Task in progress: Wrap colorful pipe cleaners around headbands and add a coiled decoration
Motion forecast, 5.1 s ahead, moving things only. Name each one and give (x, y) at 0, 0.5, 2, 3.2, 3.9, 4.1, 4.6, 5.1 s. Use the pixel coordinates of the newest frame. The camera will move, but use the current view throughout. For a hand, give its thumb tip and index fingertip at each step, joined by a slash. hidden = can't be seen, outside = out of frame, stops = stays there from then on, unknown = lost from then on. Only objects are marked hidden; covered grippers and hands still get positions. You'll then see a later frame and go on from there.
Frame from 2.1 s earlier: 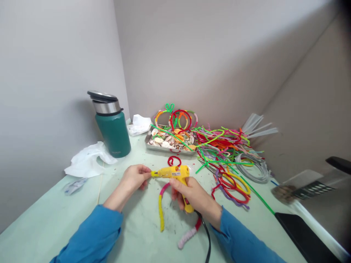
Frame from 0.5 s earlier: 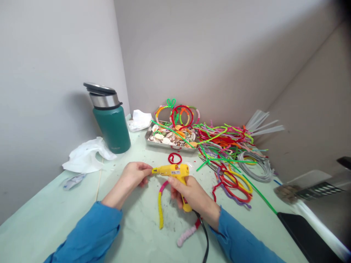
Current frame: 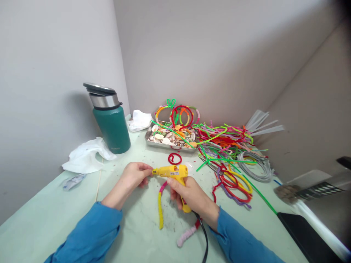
yellow hot glue gun: (177, 172) (176, 173) (177, 172) (177, 172) (176, 173) (176, 173) (177, 172) (189, 166)
right hand: (168, 178)/(172, 196) (167, 179)/(173, 196) (167, 180)/(173, 197) (168, 180)/(174, 198) (167, 180)/(174, 199) (167, 181)/(174, 199) (167, 179)/(174, 198) (180, 170)/(187, 189)

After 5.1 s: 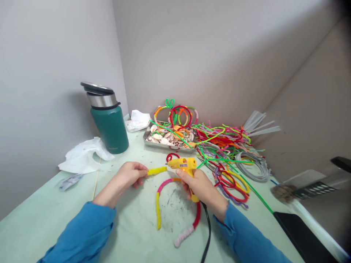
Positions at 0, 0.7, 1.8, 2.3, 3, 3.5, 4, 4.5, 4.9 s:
yellow hot glue gun: (186, 166) (186, 168) (187, 164) (176, 170) (173, 172) (182, 166) (191, 164) (187, 167) (188, 166)
right hand: (177, 170)/(184, 189) (177, 173)/(186, 193) (178, 170)/(186, 189) (167, 178)/(173, 195) (164, 179)/(171, 196) (174, 173)/(182, 191) (181, 171)/(192, 188) stops

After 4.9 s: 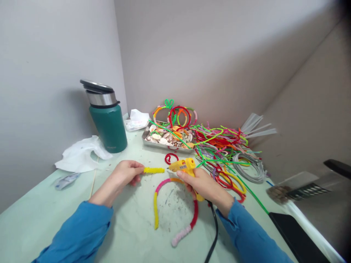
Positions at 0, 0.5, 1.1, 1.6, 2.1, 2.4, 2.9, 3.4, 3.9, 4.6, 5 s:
yellow hot glue gun: (186, 166) (163, 164) (94, 177) stops
yellow pipe cleaner coil: (154, 170) (122, 154) (106, 176) (178, 173) (179, 172) (179, 173) (176, 178) stops
multicolored wrapped headband: (174, 180) (174, 180) (174, 180) (174, 180) (174, 180) (174, 180) (193, 189) (192, 191) (193, 189) (191, 186) (190, 185)
left hand: (148, 169)/(144, 170) (110, 156)/(109, 156) (82, 181)/(86, 181) (166, 174)/(167, 174) (172, 170)/(171, 170) (173, 171)/(169, 171) (166, 174)/(168, 176) (167, 178)/(169, 180) (166, 180)/(166, 180) (169, 179)/(170, 180) (169, 178)/(170, 181)
right hand: (178, 172)/(188, 189) (155, 174)/(158, 179) (127, 199)/(129, 205) (190, 174)/(187, 173) (194, 174)/(188, 171) (190, 177)/(186, 174) (190, 181)/(185, 182) (190, 184)/(188, 186) (190, 186)/(189, 188) (185, 185)/(184, 185) (184, 184)/(184, 183)

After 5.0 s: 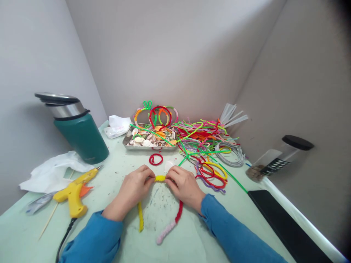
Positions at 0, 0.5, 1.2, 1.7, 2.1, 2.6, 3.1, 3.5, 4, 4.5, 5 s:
yellow pipe cleaner coil: (160, 178) (160, 178) (160, 178) (159, 178) (160, 174) (161, 173) (162, 173) (162, 172) (162, 173) (156, 169) (160, 170)
multicolored wrapped headband: (160, 180) (160, 180) (160, 180) (159, 180) (160, 176) (160, 175) (162, 175) (162, 174) (162, 175) (158, 170) (160, 171)
left hand: (152, 177)/(154, 180) (153, 178)/(155, 179) (155, 179)/(154, 179) (154, 178)/(153, 180) (155, 176)/(158, 174) (157, 174)/(154, 174) (156, 174)/(154, 176) (156, 175)/(156, 173) (159, 175)/(157, 176) (154, 170)/(155, 169) (157, 172)/(159, 170)
right hand: (167, 180)/(167, 180) (166, 179)/(166, 180) (164, 180)/(166, 179) (165, 180)/(166, 179) (166, 176)/(165, 175) (166, 176)/(165, 175) (167, 175)/(166, 175) (166, 176)/(164, 173) (168, 176)/(168, 175) (170, 175)/(170, 177) (173, 175)/(169, 168)

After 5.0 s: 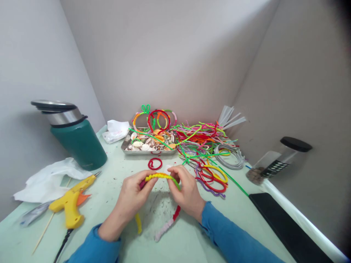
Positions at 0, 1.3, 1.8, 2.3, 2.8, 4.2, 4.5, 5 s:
yellow pipe cleaner coil: (159, 175) (162, 174) (162, 176) (161, 176) (163, 176) (163, 183) (163, 194) (152, 179)
multicolored wrapped headband: (160, 177) (162, 176) (162, 178) (161, 178) (161, 177) (163, 181) (163, 189) (152, 175)
left hand: (157, 178)/(158, 176) (155, 176)/(154, 177) (155, 178)/(154, 180) (152, 179)/(151, 182) (156, 179)/(154, 173) (157, 187)/(160, 181) (152, 190)/(163, 181) (145, 181)/(150, 171)
right hand: (172, 180)/(169, 173) (169, 176)/(171, 180) (169, 177)/(171, 181) (168, 178)/(170, 182) (167, 182)/(168, 178) (172, 185)/(169, 183) (174, 194)/(169, 186) (161, 179)/(156, 174)

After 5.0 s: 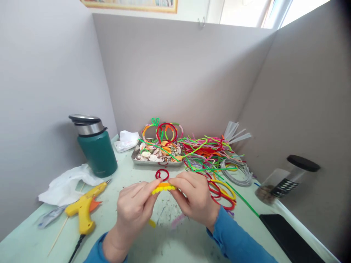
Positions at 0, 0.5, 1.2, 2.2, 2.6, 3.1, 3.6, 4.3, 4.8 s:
yellow pipe cleaner coil: (163, 188) (165, 192) (164, 182) (164, 180) (166, 179) (164, 179) (164, 178) stops
left hand: (156, 190)/(162, 181) (154, 192)/(160, 185) (159, 183)/(159, 192) (159, 184)/(158, 188) (157, 180)/(156, 183) (157, 182)/(154, 184) (157, 182)/(154, 183) (158, 181)/(157, 183) (157, 180)/(155, 190)
right hand: (172, 190)/(168, 184) (173, 192)/(168, 183) (170, 185)/(172, 189) (170, 180)/(174, 189) (172, 178)/(177, 189) (171, 179)/(175, 189) (171, 179)/(174, 189) (173, 180)/(174, 181) (174, 177)/(175, 178)

